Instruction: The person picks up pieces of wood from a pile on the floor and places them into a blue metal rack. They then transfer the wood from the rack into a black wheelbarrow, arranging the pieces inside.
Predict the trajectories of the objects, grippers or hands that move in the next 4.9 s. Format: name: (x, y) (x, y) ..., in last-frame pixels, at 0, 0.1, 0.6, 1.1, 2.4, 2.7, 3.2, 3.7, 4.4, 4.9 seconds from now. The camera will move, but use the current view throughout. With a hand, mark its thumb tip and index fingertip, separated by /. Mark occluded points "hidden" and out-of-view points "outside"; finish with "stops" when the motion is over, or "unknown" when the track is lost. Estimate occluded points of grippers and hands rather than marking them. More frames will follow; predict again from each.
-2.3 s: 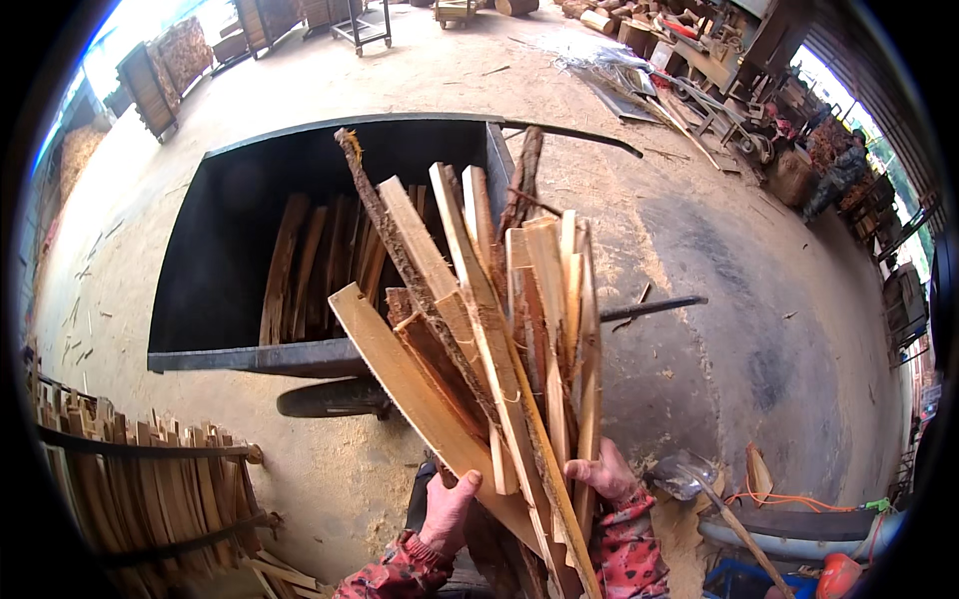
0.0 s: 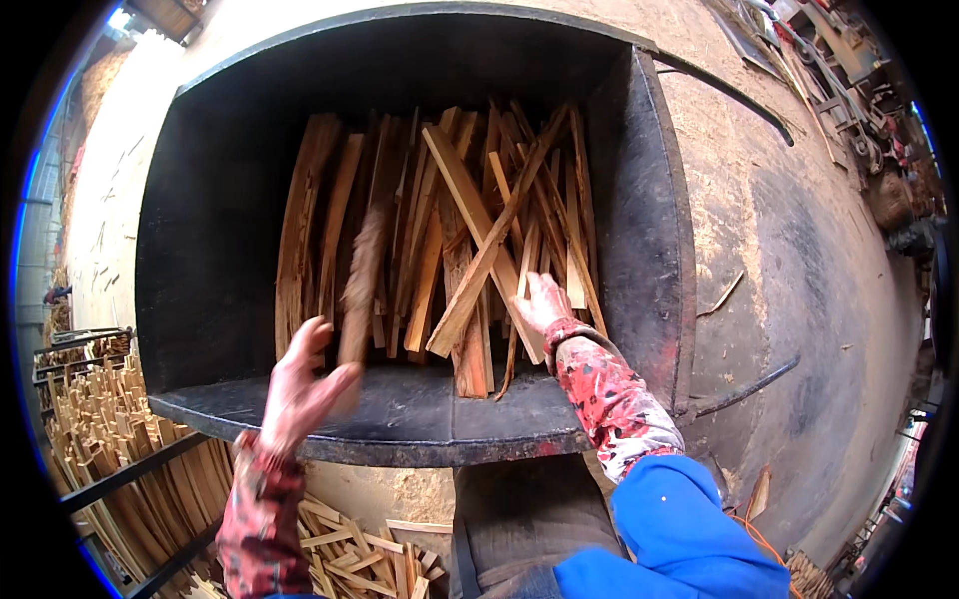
long tapered wood strip: (501, 229) (498, 233) (556, 232) (558, 218) (562, 255) (575, 259) (610, 287) (593, 274) (580, 241) (588, 236)
thick pale wood batten: (479, 232) (479, 232) (479, 232) (492, 222) (537, 214) stops
flat reddish bark slat: (468, 299) (468, 299) (468, 299) (442, 290) (429, 218) stops
thin pale stick: hidden hidden hidden (486, 294) (495, 301) (428, 323) (427, 245) (472, 202) stops
narrow flat wood slat: hidden hidden hidden hidden hidden hidden (593, 263) (566, 245) (505, 230) (523, 190)
thin bark-edged strip: hidden hidden hidden hidden hidden hidden (583, 227) (572, 220) (536, 263) (525, 253)
left hand: (355, 367)/(322, 318) (429, 336)/(409, 309) (481, 312)/(440, 301) (462, 307)/(430, 279) (509, 307)/(510, 313) (428, 352)/(433, 352) (437, 284)/(437, 277) (571, 251)/(569, 253) (540, 252)/(562, 267) (531, 262)/(530, 260)
right hand: (512, 300)/(530, 279) (490, 276)/(518, 245) (548, 289)/(551, 258) (503, 273)/(518, 229) (563, 287)/(590, 251) (576, 273)/(592, 250) (615, 315)/(611, 296) (587, 286)/(578, 288) (570, 259)/(559, 260) (575, 271)/(576, 261)

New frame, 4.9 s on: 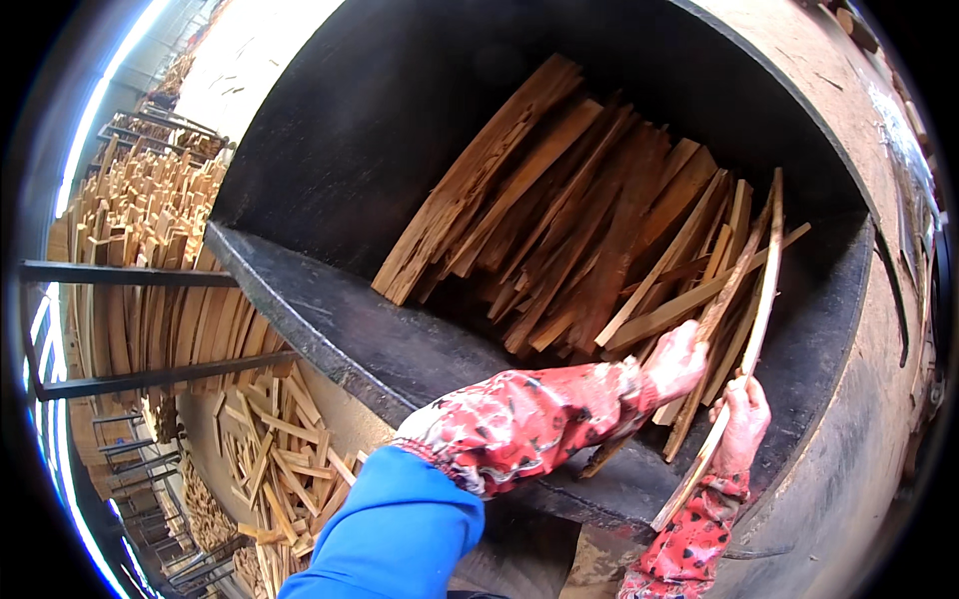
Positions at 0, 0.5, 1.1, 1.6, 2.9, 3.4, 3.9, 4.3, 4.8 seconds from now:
long tapered wood strip: (752, 352) (721, 353) (691, 318) (651, 311) (881, 446) hidden (903, 292) (903, 234) (886, 230)
thin bark-edged strip: (701, 332) (624, 312) (650, 305) (653, 292) (876, 441) hidden (903, 283) (900, 227) (881, 222)
left hand: (702, 346)/(699, 341) (648, 287)/(649, 289) (658, 289)/(660, 295) (659, 325)/(651, 311) (645, 509)/(689, 429) (623, 401)/(628, 349) (548, 415)/(552, 382) (543, 408)/(545, 389) (559, 412)/(564, 393)
right hand: (735, 382)/(736, 371) (700, 372)/(710, 363) (674, 318)/(681, 311) (669, 304)/(661, 299) (913, 446)/(904, 355) unknown

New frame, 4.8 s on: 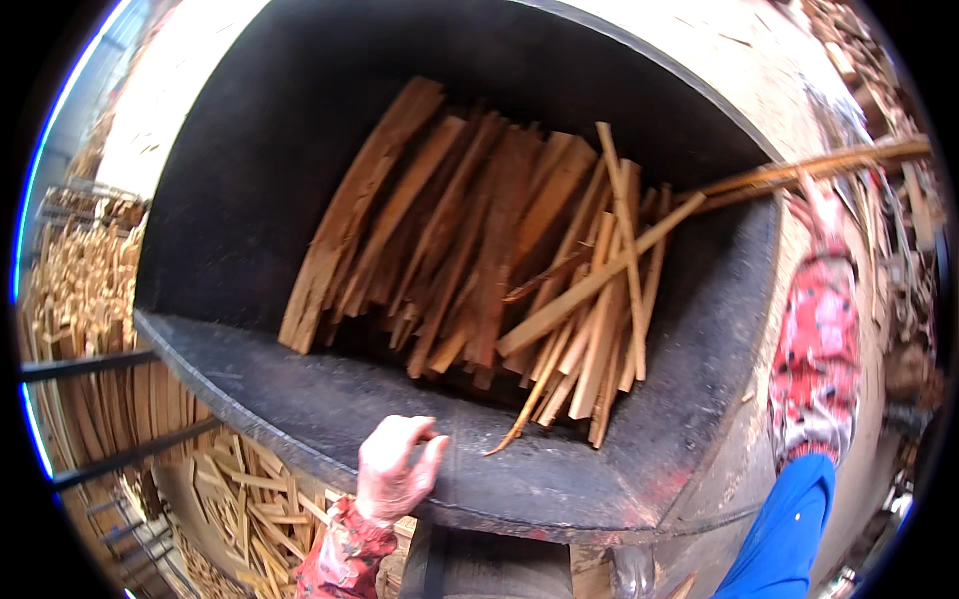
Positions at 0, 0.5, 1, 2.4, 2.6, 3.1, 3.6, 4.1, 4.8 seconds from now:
long tapered wood strip: (794, 177) (763, 177) stops
thin bark-edged strip: (787, 169) (755, 171) stops
wide cracked plank: (348, 210) (350, 197) (362, 189) (369, 280) (423, 348) (472, 337) (758, 527) (722, 549) (710, 558)
left hand: (436, 440)/(430, 424) (349, 285)/(331, 261) (348, 262)/(326, 227) (370, 281)/(391, 284) (412, 371)/(431, 368) (534, 375)/(537, 424) (439, 418)/(460, 444) (444, 427)/(459, 443) (557, 450)/(594, 433)
right hand: (799, 171)/(807, 185) (679, 386)/(697, 361) (610, 424)/(621, 408) (555, 428)/(589, 393) (429, 453)/(433, 413) (637, 494)/(678, 476) (693, 520)/(691, 524) (674, 526)/(682, 521) (669, 536)/(679, 528)

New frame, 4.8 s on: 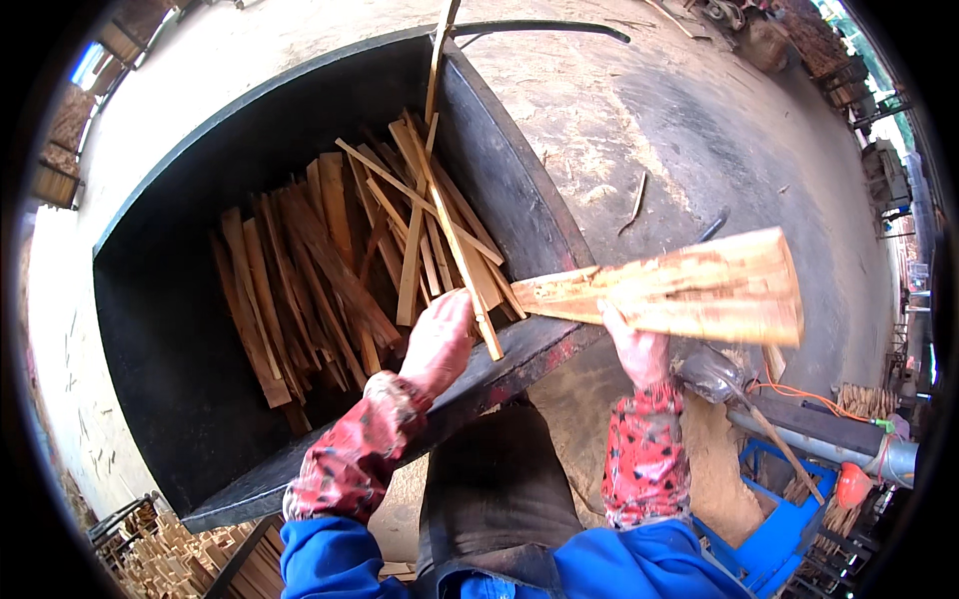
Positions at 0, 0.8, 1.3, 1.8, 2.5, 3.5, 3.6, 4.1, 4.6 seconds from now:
narrow flat wood slat: (415, 225) (415, 225) (415, 225) (415, 225) (415, 225) (417, 179) (412, 180) hidden hidden
wide cracked plank: (667, 292) (625, 286) (629, 272) (630, 293) (634, 294) (629, 251) (629, 252) (636, 245) (631, 258)
long square wood stick: (457, 247) (468, 175) (399, 11) (384, 22) (413, 66) (413, 66) (413, 66) (413, 66) hidden
left hand: (469, 333)/(476, 300) (493, 186)/(492, 157) (415, 12)/(392, 26) outside (414, 50)/(397, 47) (420, 229)/(403, 213) (416, 224)/(401, 211) (369, 233)/(348, 236) (441, 313)/(433, 291)
right hand: (604, 308)/(607, 296) (572, 313)/(578, 285) (575, 290)/(590, 273) (571, 301)/(581, 289) (565, 306)/(590, 277) (573, 276)/(590, 261) (571, 281)/(590, 264) (582, 273)/(593, 262) (579, 326)/(618, 304)

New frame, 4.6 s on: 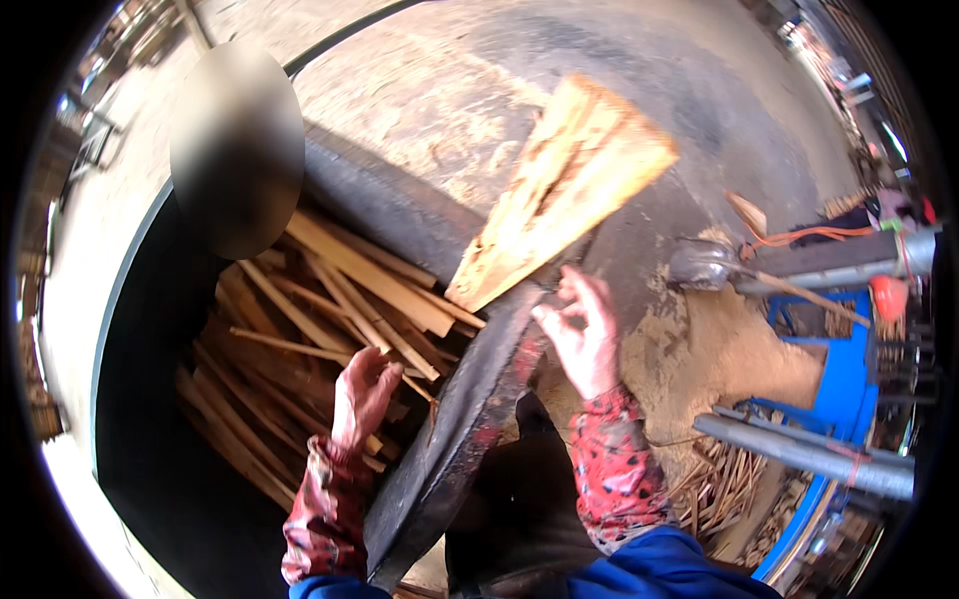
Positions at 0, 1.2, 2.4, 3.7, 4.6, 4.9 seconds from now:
long reddish edging strip: hidden hidden (777, 531) (765, 561) (779, 523) (782, 520)
long dark knotted bark strip: hidden hidden hidden (770, 580) (779, 574) (791, 598)
left hand: (398, 368)/(381, 350) (532, 409)/(534, 398) (658, 465)/(654, 460) (756, 571)/(750, 566) (779, 550)/(781, 544) (793, 548)/(783, 546)
right hand: (534, 311)/(562, 267) (553, 492)/(553, 493) (653, 536)/(645, 536) (726, 594)/(729, 597) outside/(778, 598) outside

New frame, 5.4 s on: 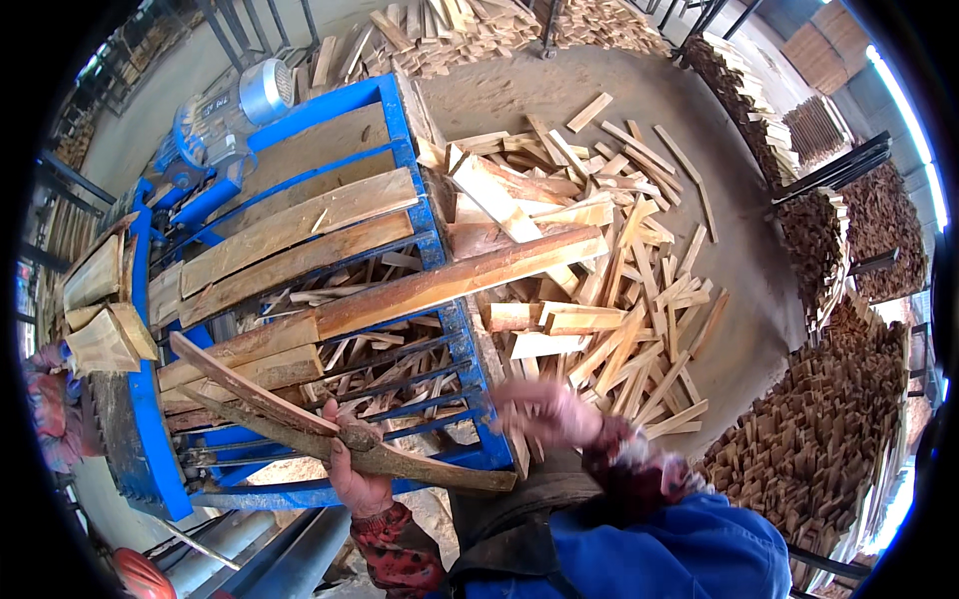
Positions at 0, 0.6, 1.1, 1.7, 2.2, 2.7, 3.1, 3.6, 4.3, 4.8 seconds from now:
long reddish edging strip: (285, 407) (288, 423) (308, 358) (308, 383) (322, 376) (369, 317) (357, 329) (342, 345) (321, 388) (344, 359)
long dark knotted bark strip: (352, 454) (349, 470) (356, 414) (359, 422) (372, 421) (399, 370) (383, 344) (387, 362) (397, 397) (406, 356)
long orange-brown board: (462, 279) (509, 286) (548, 211) (599, 218) stops
wide bark-covered slab: (494, 240) (494, 240) (494, 240) (536, 266) (570, 308) (588, 295) (431, 362) (389, 387) (356, 380) (369, 338)
pale flat board with knots: hidden hidden (524, 210) (524, 210) (524, 210) (524, 210) (524, 210) (524, 210) (527, 216) (517, 236)
left hand: (332, 444)/(331, 401) (369, 462)/(356, 430) (396, 410)/(388, 378) (410, 425)/(397, 399) (430, 427)/(416, 399) (460, 391)/(452, 360) (441, 408)/(468, 359) (461, 421)/(432, 366) (491, 452)/(505, 398) (518, 417)/(496, 367)
right hand: (500, 415)/(490, 385) (563, 289)/(552, 244) (556, 291)/(559, 287) (553, 249)/(552, 275) (574, 285)/(572, 294) (593, 363)/(584, 335) (485, 446)/(504, 355) (539, 340)/(550, 307) (508, 219)/(508, 195) (509, 209)/(525, 161)

